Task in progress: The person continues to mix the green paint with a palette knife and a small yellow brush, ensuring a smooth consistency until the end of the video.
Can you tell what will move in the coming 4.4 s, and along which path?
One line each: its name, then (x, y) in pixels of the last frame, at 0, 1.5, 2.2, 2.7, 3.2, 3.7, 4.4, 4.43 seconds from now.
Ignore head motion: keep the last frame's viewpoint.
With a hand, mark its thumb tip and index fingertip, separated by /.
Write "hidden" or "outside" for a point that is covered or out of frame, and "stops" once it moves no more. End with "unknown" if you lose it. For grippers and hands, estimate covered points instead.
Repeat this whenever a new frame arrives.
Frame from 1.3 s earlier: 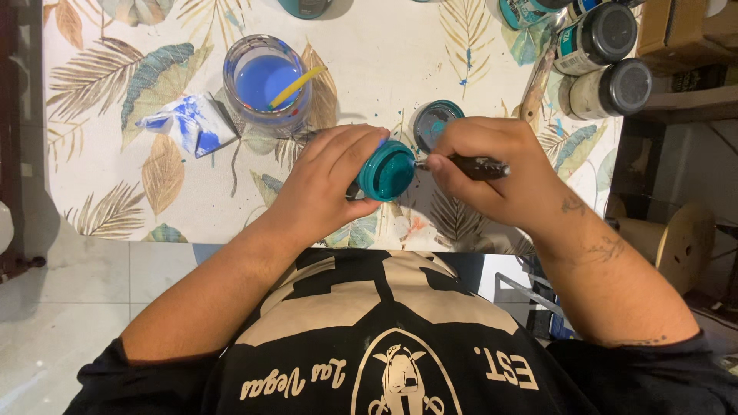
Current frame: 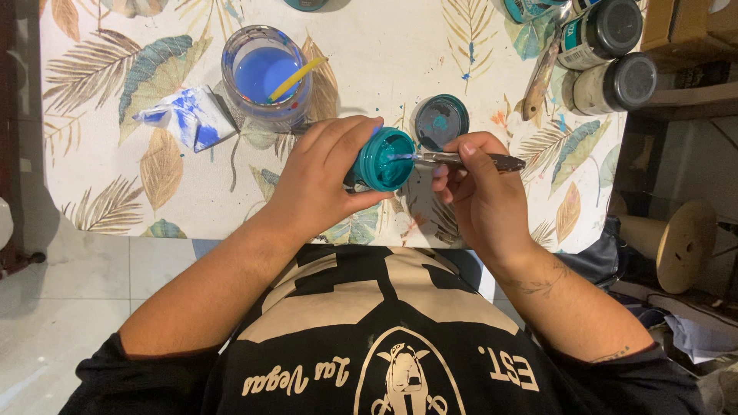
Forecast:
palette knife with dark handle: (452, 159) (446, 183) (464, 177) (450, 203) (477, 198) (489, 167) (497, 207) (488, 207)
right hand: (465, 150)/(448, 155) (425, 188)/(426, 182) (444, 184)/(441, 182) (429, 214)/(423, 215) (476, 220)/(466, 210) (481, 165)/(486, 166) (502, 235)/(504, 218) (496, 236)/(495, 220)

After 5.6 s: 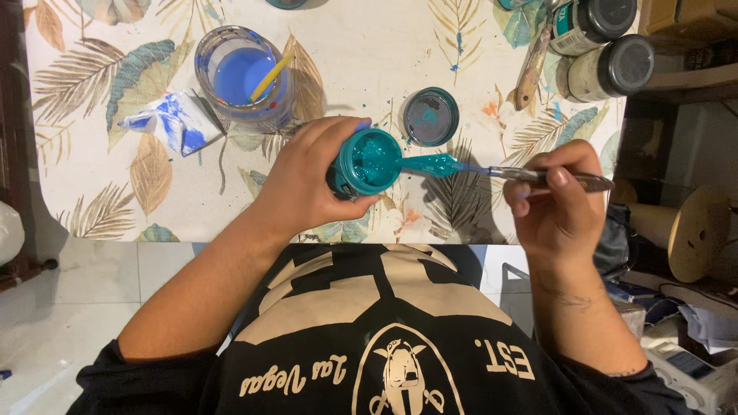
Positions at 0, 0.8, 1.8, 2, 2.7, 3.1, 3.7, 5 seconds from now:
teal green paint jar: (366, 163) (366, 163) (371, 169) (367, 168) (370, 162) (370, 160) (370, 161) (360, 148)
palette knife with dark handle: (505, 173) (498, 179) (473, 183) (470, 183) (452, 226) (437, 201) (431, 204) (457, 197)
left hand: (375, 207)/(370, 131) (379, 204)/(368, 128) (378, 199)/(373, 138) (376, 195)/(370, 137) (374, 181)/(374, 139) (375, 181)/(371, 129) (376, 185)/(372, 126) (373, 185)/(354, 114)
right hand: (556, 176)/(546, 170) (539, 206)/(538, 189) (519, 191)/(511, 190) (507, 195)/(506, 191) (455, 239)/(450, 233) (435, 210)/(432, 205) (429, 214)/(425, 212) (480, 236)/(461, 226)

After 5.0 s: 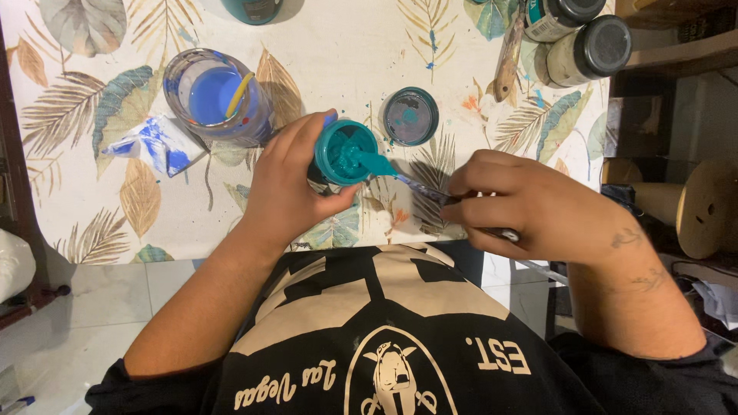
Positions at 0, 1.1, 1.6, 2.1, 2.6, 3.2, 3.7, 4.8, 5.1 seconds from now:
teal green paint jar: (343, 154) (350, 161) (369, 188) (362, 185) (361, 175) (316, 172) (321, 177) (353, 140) (352, 143)
black jar lid: (411, 115) (411, 115) (411, 115) (411, 115) (411, 115) (411, 115) (411, 115) (365, 134) (359, 136)
palette knife with dark handle: (438, 196) (465, 145) (556, 150) (449, 171) (476, 159) (255, 20) (225, 62) stops
left hand: (359, 190)/(333, 122) (361, 196)/(340, 128) (383, 232)/(367, 162) (381, 222)/(358, 155) (373, 212)/(351, 147) (341, 213)/(306, 141) (346, 217)/(314, 145) (375, 169)/(339, 108) (377, 171)/(345, 111)
right hand: (462, 233)/(443, 224) (483, 140)/(487, 140) (613, 152)/(609, 147) (484, 166)/(482, 164) (510, 158)/(510, 152) (242, 21)/(236, 5) (337, 61)/(316, 6) (375, 168)/(337, 119) (374, 168)/(332, 125)

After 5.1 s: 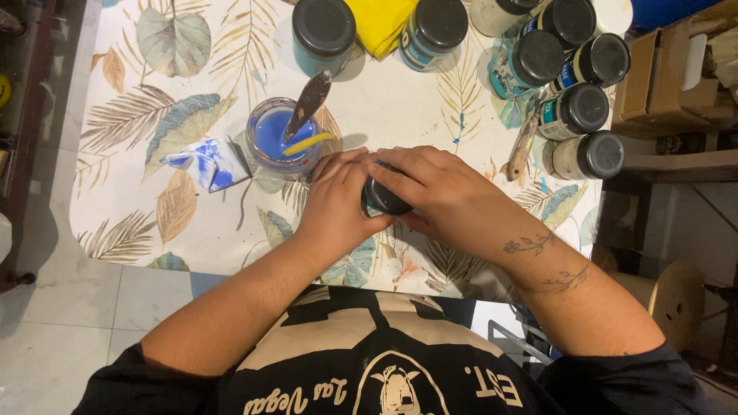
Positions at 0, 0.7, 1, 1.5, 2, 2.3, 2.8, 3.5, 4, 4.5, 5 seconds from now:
teal green paint jar: (378, 193) (376, 198) (380, 197) (383, 206) (379, 201) (379, 200) (377, 198) (378, 201) (365, 191) (457, 150) outside
black jar lid: (391, 189) (389, 189) (391, 190) (395, 205) (393, 198) (397, 200) (393, 195) (396, 201) (380, 193) (473, 148) outside
left hand: (395, 221)/(378, 164) (386, 213)/(378, 162) (385, 213)/(377, 171) (389, 224)/(377, 181) (397, 230)/(370, 171) (397, 227)/(372, 171) (397, 223)/(369, 171) (395, 230)/(375, 169) (376, 216)/(359, 167) (280, 276)/(300, 236) (315, 90)/outside
right hand: (398, 220)/(372, 176) (369, 218)/(403, 161) (368, 212)/(409, 173) (365, 229)/(400, 183) (368, 239)/(370, 167) (367, 243)/(399, 157) (401, 236)/(377, 159) (371, 248)/(383, 158) (349, 215)/(389, 170) (432, 194)/(442, 122) (415, 5)/outside

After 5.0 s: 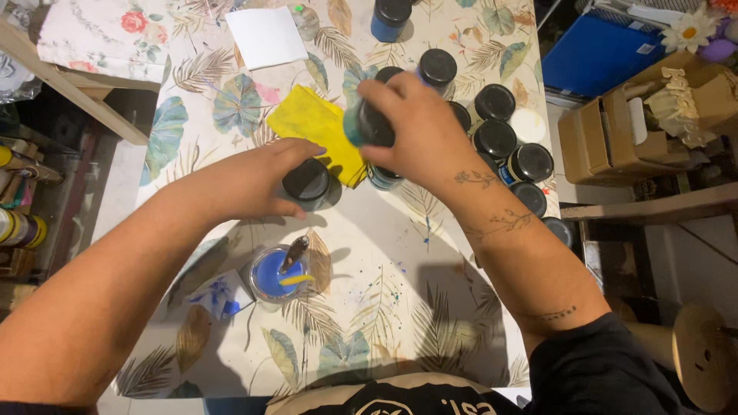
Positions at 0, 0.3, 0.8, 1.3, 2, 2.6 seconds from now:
teal green paint jar: (364, 126) (335, 101) (356, 55) (378, 54) (457, 64) hidden
black jar lid: (377, 121) (346, 92) (361, 36) (380, 41) (459, 55) hidden
dark teal paint jar with black lid: (307, 183) (301, 183) (310, 51) (348, 53) (381, 72) (381, 72)
left hand: (302, 224)/(323, 156) (301, 217)/(322, 161) (319, 80)/(312, 17) (352, 84)/(348, 34) (328, 197)/(362, 146) (414, 380)/(390, 301)
right hand: (368, 161)/(360, 96) (340, 138)/(331, 77) (350, 80)/(340, 22) (370, 69)/(367, 20) (456, 243)/(451, 237) (399, 372)/(428, 289)

